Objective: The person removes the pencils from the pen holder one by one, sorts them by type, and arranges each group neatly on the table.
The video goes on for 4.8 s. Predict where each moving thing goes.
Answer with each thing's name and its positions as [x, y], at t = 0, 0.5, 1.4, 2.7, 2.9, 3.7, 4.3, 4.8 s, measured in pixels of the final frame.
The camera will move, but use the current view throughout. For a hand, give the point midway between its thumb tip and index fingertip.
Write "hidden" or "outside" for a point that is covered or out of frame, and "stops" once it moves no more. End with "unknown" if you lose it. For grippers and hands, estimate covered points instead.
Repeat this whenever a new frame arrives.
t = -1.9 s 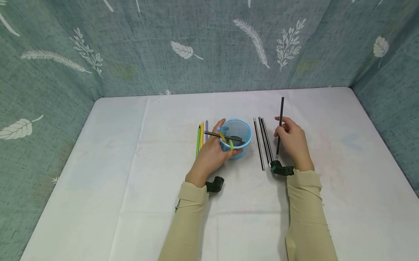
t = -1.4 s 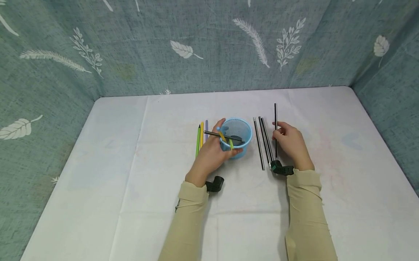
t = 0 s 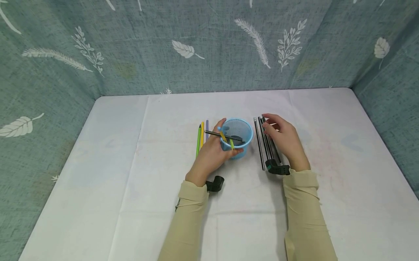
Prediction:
lime green pencil: [232, 145] [232, 145] [232, 145] [232, 145] [232, 145] [232, 145] [236, 143] [229, 136]
left hand: [226, 133] [226, 134] [223, 134] [216, 140] [214, 141] [221, 147] [228, 144] [221, 135]
right hand: [255, 119] [244, 119] [223, 133] stops

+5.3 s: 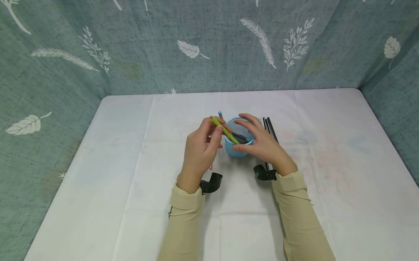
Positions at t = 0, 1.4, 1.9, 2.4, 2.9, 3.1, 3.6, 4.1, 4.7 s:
lime green pencil: [226, 131] [193, 132] [195, 137] [195, 139] [199, 145] [198, 147] [200, 150] [206, 144] [206, 144]
left hand: [214, 126] [190, 116] [189, 121] [190, 123] [195, 132] [196, 134] [197, 136] [203, 133] [218, 139]

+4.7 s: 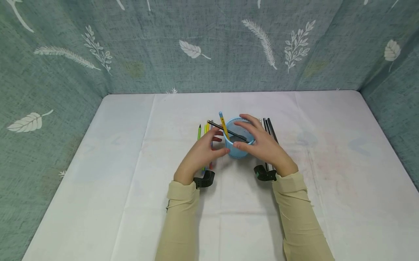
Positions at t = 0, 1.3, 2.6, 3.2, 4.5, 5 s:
black striped pencil: [228, 131] [228, 131] [239, 133] [261, 117] [295, 108] [299, 113]
left hand: [219, 139] [230, 132] stops
right hand: [226, 133] [226, 130] [227, 136] [247, 116] [281, 104] [287, 108]

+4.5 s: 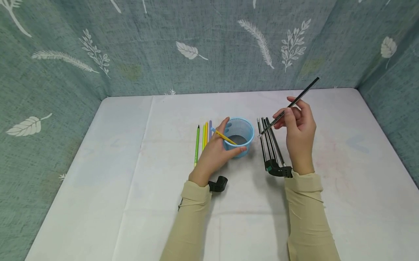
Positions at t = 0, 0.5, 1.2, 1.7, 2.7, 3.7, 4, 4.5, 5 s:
black striped pencil: [289, 107] [294, 112] [288, 129] [282, 138] [279, 141] stops
left hand: [229, 132] [229, 132] [229, 132] [229, 132] [229, 132] [229, 132] [226, 132] [220, 134] [216, 133]
right hand: [278, 103] [284, 107] [278, 122] [273, 132] [266, 122] [230, 121] [225, 126] [224, 131] [224, 131]

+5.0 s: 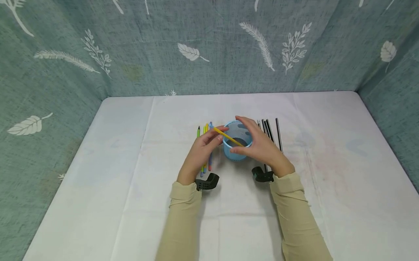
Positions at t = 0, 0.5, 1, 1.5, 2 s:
yellow pencil with blue cap: [227, 136] [218, 132] [200, 127] [192, 130] [190, 139]
left hand: [217, 134] [207, 127] [185, 117] [185, 115] [185, 123]

